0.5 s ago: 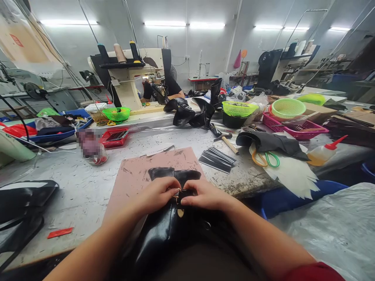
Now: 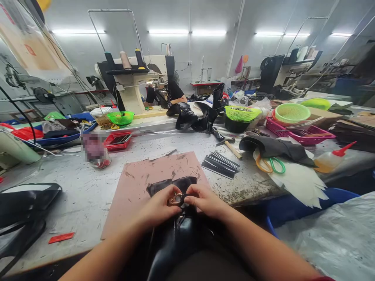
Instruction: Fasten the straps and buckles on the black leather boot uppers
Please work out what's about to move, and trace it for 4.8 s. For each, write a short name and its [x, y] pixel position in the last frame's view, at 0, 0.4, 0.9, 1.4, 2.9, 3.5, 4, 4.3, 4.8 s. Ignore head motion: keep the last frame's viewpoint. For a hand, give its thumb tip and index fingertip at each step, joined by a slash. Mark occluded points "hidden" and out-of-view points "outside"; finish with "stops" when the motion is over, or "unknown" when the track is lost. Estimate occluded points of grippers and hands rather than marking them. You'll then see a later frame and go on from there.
black leather boot upper with gold buckle: [175, 222] [172, 225] [171, 229] [172, 227] [170, 209] [172, 198] [165, 177] [168, 183] [171, 188]
left hand: [177, 209]/[180, 198] [180, 212]/[177, 212] [171, 223]/[168, 218] [173, 223]/[170, 221] [177, 194]/[174, 197] [138, 247]/[161, 204] [137, 193]/[152, 177] [139, 207]/[153, 180] [148, 155]/[146, 155]
right hand: [183, 200]/[188, 200] [184, 204]/[184, 204] [183, 206]/[183, 210] [182, 208]/[185, 209] [187, 189]/[185, 176] [186, 217]/[176, 182] [181, 190]/[168, 173] [175, 156]/[173, 151] [157, 154]/[153, 156]

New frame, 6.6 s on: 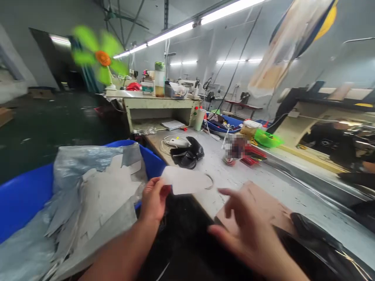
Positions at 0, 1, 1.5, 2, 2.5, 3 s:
black leather boot upper with gold buckle: [325, 250] [325, 250] [325, 250] [325, 250] [325, 250] [314, 235]
white stiffener sheet: [186, 180] [118, 177] hidden hidden hidden hidden
white notched stiffener sheet: hidden hidden [227, 219] [250, 178] [259, 174] [259, 174]
white stiffener sheet: hidden hidden [260, 275] outside outside outside
left hand: [169, 178]/[164, 181] [107, 176]/[108, 179] [206, 232]/[211, 219] [273, 175]/[273, 163] outside outside

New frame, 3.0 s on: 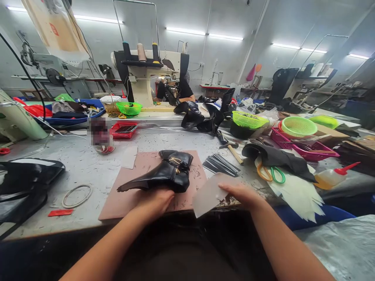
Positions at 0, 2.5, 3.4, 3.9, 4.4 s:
white stiffener sheet: [210, 195] [171, 185] [173, 187] [175, 187] hidden
left hand: [177, 198]/[179, 199] [177, 219]/[172, 189] [168, 215]/[169, 197] [169, 215]/[171, 193] [170, 215]/[172, 192]
right hand: [216, 188]/[217, 194] [181, 182]/[172, 170] [179, 181]/[171, 166] [179, 179]/[173, 166] unknown

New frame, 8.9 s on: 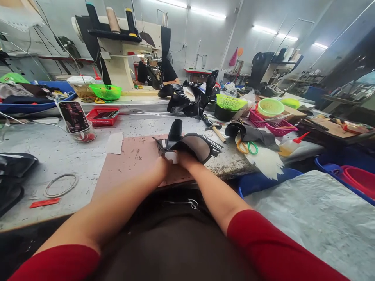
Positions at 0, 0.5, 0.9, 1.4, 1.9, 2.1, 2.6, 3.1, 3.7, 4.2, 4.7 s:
black leather boot upper with gold buckle: [185, 144] [180, 143] [137, 150] [145, 149] [145, 146] [143, 146] [151, 143] [151, 160] [155, 164] [149, 160] [149, 160]
white stiffener sheet: [171, 157] [171, 158] hidden hidden hidden hidden hidden [164, 165] hidden hidden hidden
narrow black strip: hidden hidden hidden hidden hidden hidden hidden hidden [194, 147] [168, 166] [187, 162]
right hand: [175, 155]/[171, 150] [178, 167]/[176, 163] [169, 149]/[164, 146] [172, 161]/[171, 137] [170, 157]/[169, 132] [172, 156]/[165, 135] [177, 146]/[171, 128] [177, 151]/[170, 145] [194, 150]/[192, 148] [170, 167]/[171, 166] [165, 169]/[163, 174]

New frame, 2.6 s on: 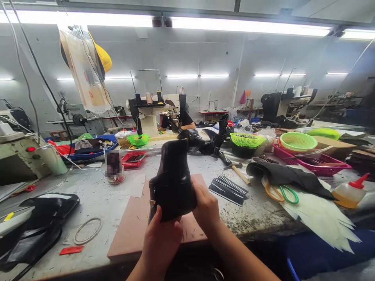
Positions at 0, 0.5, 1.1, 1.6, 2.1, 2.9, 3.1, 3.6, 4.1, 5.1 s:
black leather boot upper with gold buckle: [172, 186] [172, 203] [175, 207] [170, 202] [170, 202] [170, 202] [167, 206] [172, 209] [171, 210] [171, 212]
white stiffener sheet: hidden [184, 214] hidden hidden hidden hidden [152, 207] hidden hidden [169, 223]
narrow black strip: hidden hidden [217, 188] [188, 217] [207, 213] [125, 224] [139, 224] [151, 227] [152, 229] [160, 234]
left hand: [165, 204]/[173, 196] [173, 216]/[170, 203] [185, 210]/[185, 200] [183, 211]/[184, 218] [180, 212]/[175, 226] [111, 236]/[107, 231] [135, 229]/[135, 225] [141, 237]/[151, 223] [149, 236]/[152, 224] [155, 248]/[163, 241]
right hand: [196, 193]/[189, 175] [197, 195]/[190, 188] [216, 192]/[215, 189] [190, 218]/[190, 217] [185, 219]/[182, 226] [162, 224]/[158, 222] [152, 221]/[152, 216] [158, 225]/[163, 226] [158, 226]/[163, 228] [170, 227]/[175, 229]

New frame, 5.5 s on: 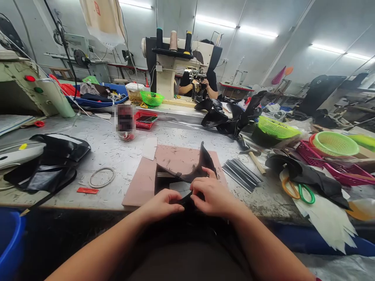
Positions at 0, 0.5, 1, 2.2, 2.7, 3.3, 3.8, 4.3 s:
black leather boot upper with gold buckle: [185, 180] [190, 183] [192, 181] [185, 155] [197, 161] stops
white stiffener sheet: [179, 187] [185, 191] hidden [185, 160] [212, 165] stops
narrow black strip: [185, 200] [199, 196] [206, 196] [196, 154] hidden hidden hidden hidden
dark grey fabric lining piece: [305, 176] [305, 176] [305, 176] [305, 176] [316, 160] [295, 165] [257, 190] [247, 189]
left hand: [185, 209]/[183, 210] [198, 210]/[194, 208] [208, 206]/[206, 205] [185, 181]/[187, 178] unknown
right hand: [194, 194]/[196, 199] [212, 182]/[217, 174] [213, 193]/[209, 174] [204, 163]/[207, 162] [300, 142]/[303, 140] [288, 184]/[278, 184] [293, 226]/[281, 219] [310, 199]/[299, 194]

